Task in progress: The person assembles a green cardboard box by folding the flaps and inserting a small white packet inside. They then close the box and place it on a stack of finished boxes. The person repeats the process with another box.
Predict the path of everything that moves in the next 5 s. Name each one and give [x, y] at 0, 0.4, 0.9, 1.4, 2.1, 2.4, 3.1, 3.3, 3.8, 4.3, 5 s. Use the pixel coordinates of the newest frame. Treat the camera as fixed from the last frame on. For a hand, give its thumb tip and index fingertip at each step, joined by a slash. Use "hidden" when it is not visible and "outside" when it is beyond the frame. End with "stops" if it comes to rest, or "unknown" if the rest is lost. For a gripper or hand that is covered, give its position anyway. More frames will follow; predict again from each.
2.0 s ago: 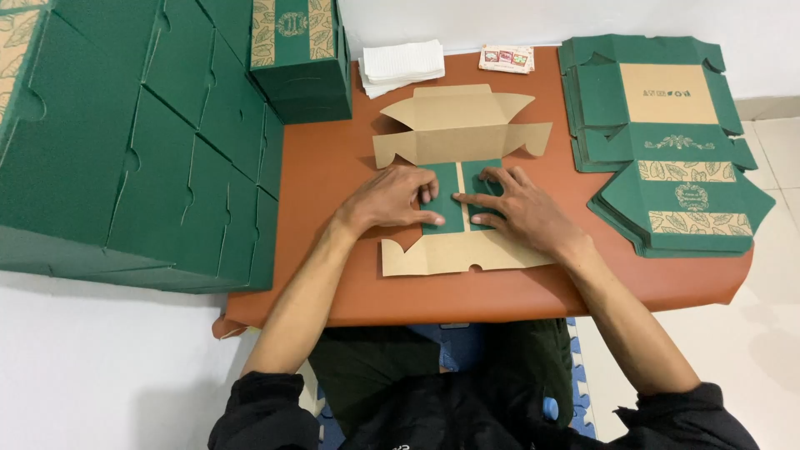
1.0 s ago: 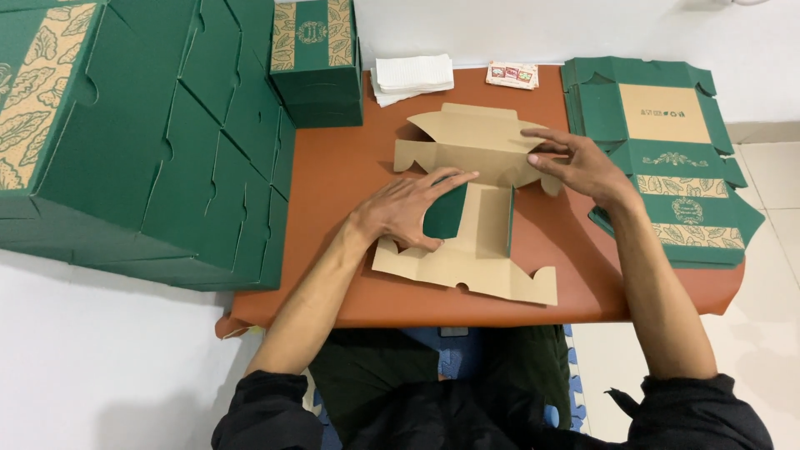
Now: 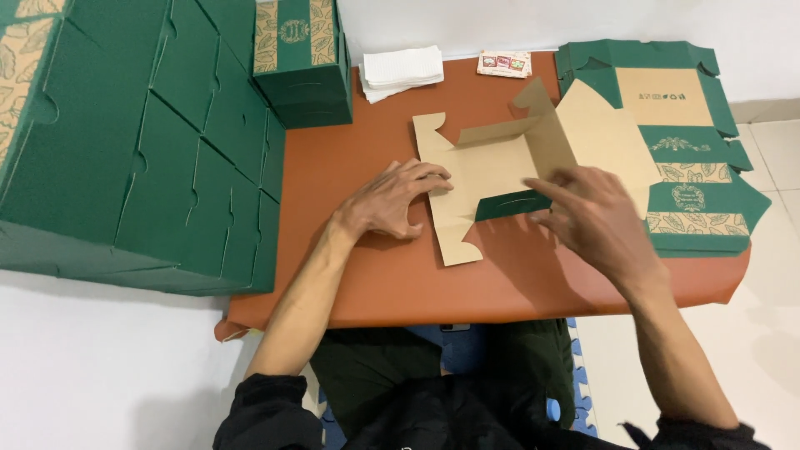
green cardboard box with leaf pattern: [512, 172] [493, 156] [484, 155] [481, 154] [479, 154] stops
left hand: [420, 228]/[450, 191] [436, 220]/[436, 207] [442, 191]/[423, 195] [448, 192]/[444, 184] [457, 199]/[460, 180] [463, 198]/[469, 172] [457, 198]/[463, 173] [455, 200]/[462, 175] [457, 200]/[463, 174] [455, 199]/[469, 168] [455, 201]/[469, 166]
right hand: [538, 219]/[528, 186] [488, 181]/[491, 183] [476, 181]/[471, 182] [470, 191]/[466, 189] [471, 196]/[468, 186] [472, 197]/[467, 184] [528, 212]/[518, 188] [510, 191]/[511, 180] [497, 193]/[506, 188] [500, 188]/[507, 187] [495, 198]/[501, 192]

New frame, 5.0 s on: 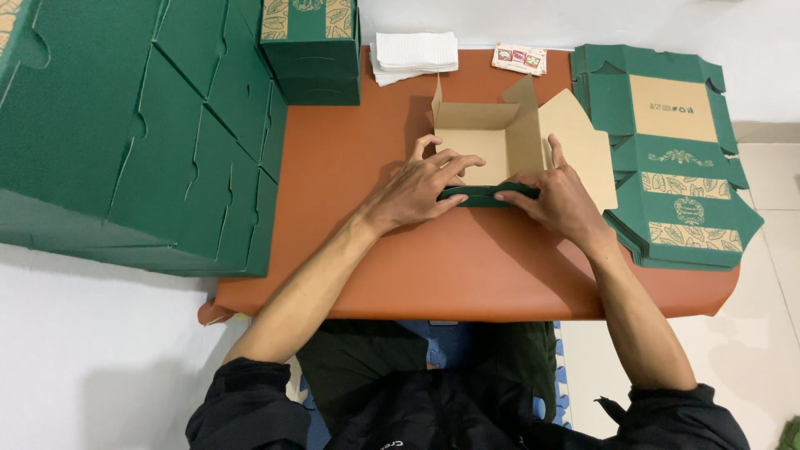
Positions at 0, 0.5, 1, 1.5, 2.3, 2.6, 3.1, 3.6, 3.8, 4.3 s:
green cardboard box with leaf pattern: [486, 150] [485, 151] [483, 151] [480, 151] [487, 164] [484, 197] [487, 192] [477, 175] [466, 150] [468, 141]
left hand: [464, 197]/[483, 163] [462, 198]/[482, 164] [463, 198]/[483, 163] [464, 199]/[486, 161] [465, 202]/[479, 169] [435, 153]/[451, 131] [460, 240]/[476, 213] [453, 217]/[467, 206] [451, 191]/[462, 184] [455, 185]/[475, 164]
right hand: [504, 198]/[510, 193] [503, 196]/[510, 193] [494, 204]/[509, 197] [483, 202]/[485, 190] [489, 212]/[489, 212] [507, 255]/[510, 249] [541, 169]/[528, 176] [529, 121]/[510, 131] [523, 186]/[499, 180] [498, 180]/[512, 175]

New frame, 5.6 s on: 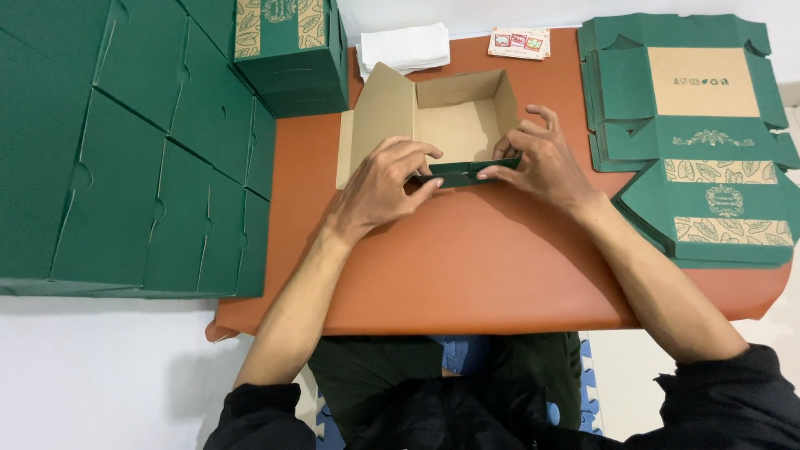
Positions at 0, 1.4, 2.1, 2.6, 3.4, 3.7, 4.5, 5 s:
green cardboard box with leaf pattern: [458, 131] [456, 132] [462, 139] [473, 143] [497, 188] [458, 198] [484, 186] [485, 185]
left hand: [438, 182]/[426, 181] [444, 174]/[440, 166] [431, 153]/[438, 141] [426, 69]/[422, 40] [431, 176]/[450, 147] [434, 158]/[465, 144] [372, 62]/[382, 74] [385, 50]/[382, 67]
right hand: [483, 173]/[499, 159] [475, 177]/[475, 158] [475, 193]/[470, 170] [513, 155]/[505, 147] [554, 142]/[538, 129] [522, 155]/[519, 132] [536, 115]/[527, 118] [533, 116]/[528, 119]

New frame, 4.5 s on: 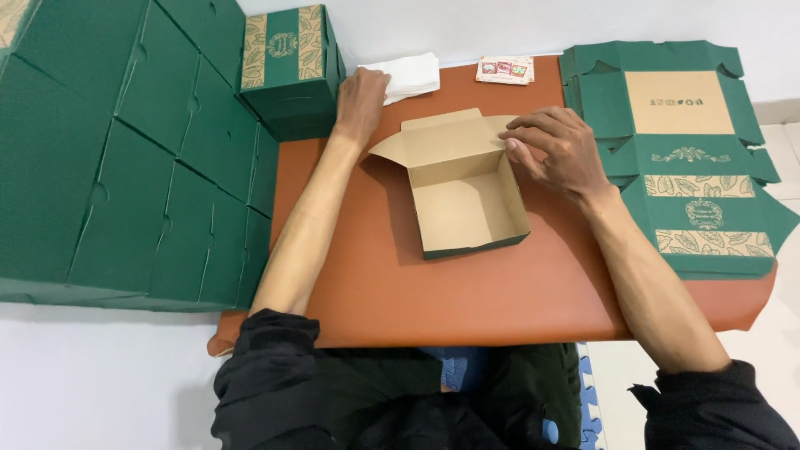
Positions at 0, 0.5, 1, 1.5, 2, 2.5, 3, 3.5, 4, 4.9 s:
green cardboard box with leaf pattern: [462, 200] [464, 199] [473, 198] [480, 201] [483, 203] [477, 205] [470, 200] [456, 179] [457, 170] [464, 164]
white paper napkin: [406, 74] [407, 75] [481, 215] [471, 215] [471, 215] [471, 215] [471, 215] [471, 215] [471, 215] hidden
small printed packet: [504, 70] [504, 70] [504, 70] [519, 70] [521, 71] [516, 128] [462, 218] stops
left hand: [366, 89]/[375, 100] [377, 78]/[373, 93] [467, 230]/[461, 216] [494, 73]/[498, 81] [477, 67]/[487, 77] [477, 144]/[481, 136] [405, 145]/[391, 148] [390, 138]/[380, 109] [397, 146]/[398, 125] [422, 167]/[423, 144]
right hand: [512, 135]/[504, 137] [510, 135]/[506, 139] [520, 123]/[518, 116] [534, 137]/[518, 137] [531, 139]/[518, 135] [527, 135]/[516, 126] [529, 119]/[526, 124] [543, 115]/[564, 91] [535, 122]/[530, 120] [521, 151]/[508, 136]

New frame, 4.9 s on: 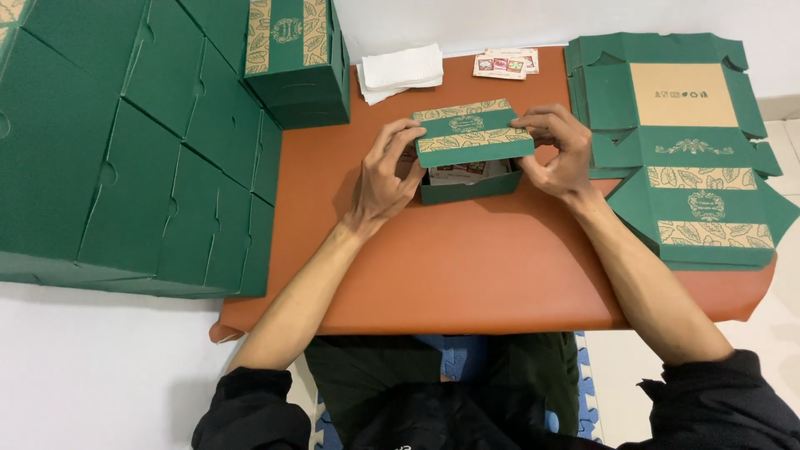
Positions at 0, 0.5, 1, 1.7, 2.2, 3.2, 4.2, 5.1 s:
green cardboard box with leaf pattern: [469, 150] [468, 144] [467, 139] [464, 141] [463, 140] [463, 141] [465, 135] [375, 48]
left hand: [426, 155]/[426, 131] [420, 159]/[426, 136] [438, 171]/[438, 127] [430, 170]/[441, 137] [428, 171]/[441, 138] [448, 185]/[458, 151] [442, 202]/[443, 132] [403, 130]/[341, 88]
right hand: [525, 139]/[512, 123] [513, 150]/[508, 131] [495, 162]/[483, 127] [499, 166]/[481, 136] [507, 150]/[484, 127] [462, 177]/[454, 157] [480, 159]/[471, 140] [540, 129]/[547, 90]

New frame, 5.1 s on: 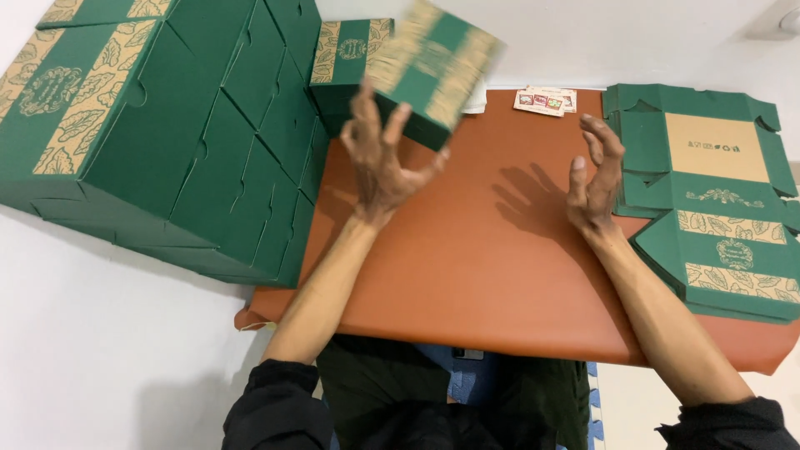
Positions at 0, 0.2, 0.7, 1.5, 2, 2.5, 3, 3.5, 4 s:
green cardboard box with leaf pattern: [431, 72] [356, 57] [345, 38] stops
flat green cardboard box blank: [724, 198] [724, 198] [724, 198] [724, 198] [724, 198] [723, 197] [710, 203] [760, 122] hidden
left hand: [450, 148]/[404, 102] [401, 112]/[354, 92] [428, 130]/[413, 90] [447, 178]/[462, 138] [451, 190]/[460, 170] [448, 190]/[458, 173] [442, 190]/[452, 175] [440, 188]/[449, 178] [444, 180]/[454, 136]
right hand: [581, 159]/[590, 125] [564, 160]/[573, 131] [562, 161]/[565, 132] [547, 159]/[545, 139] [625, 162]/[660, 141] [637, 160]/[637, 172] [643, 149]/[650, 151] outside unknown

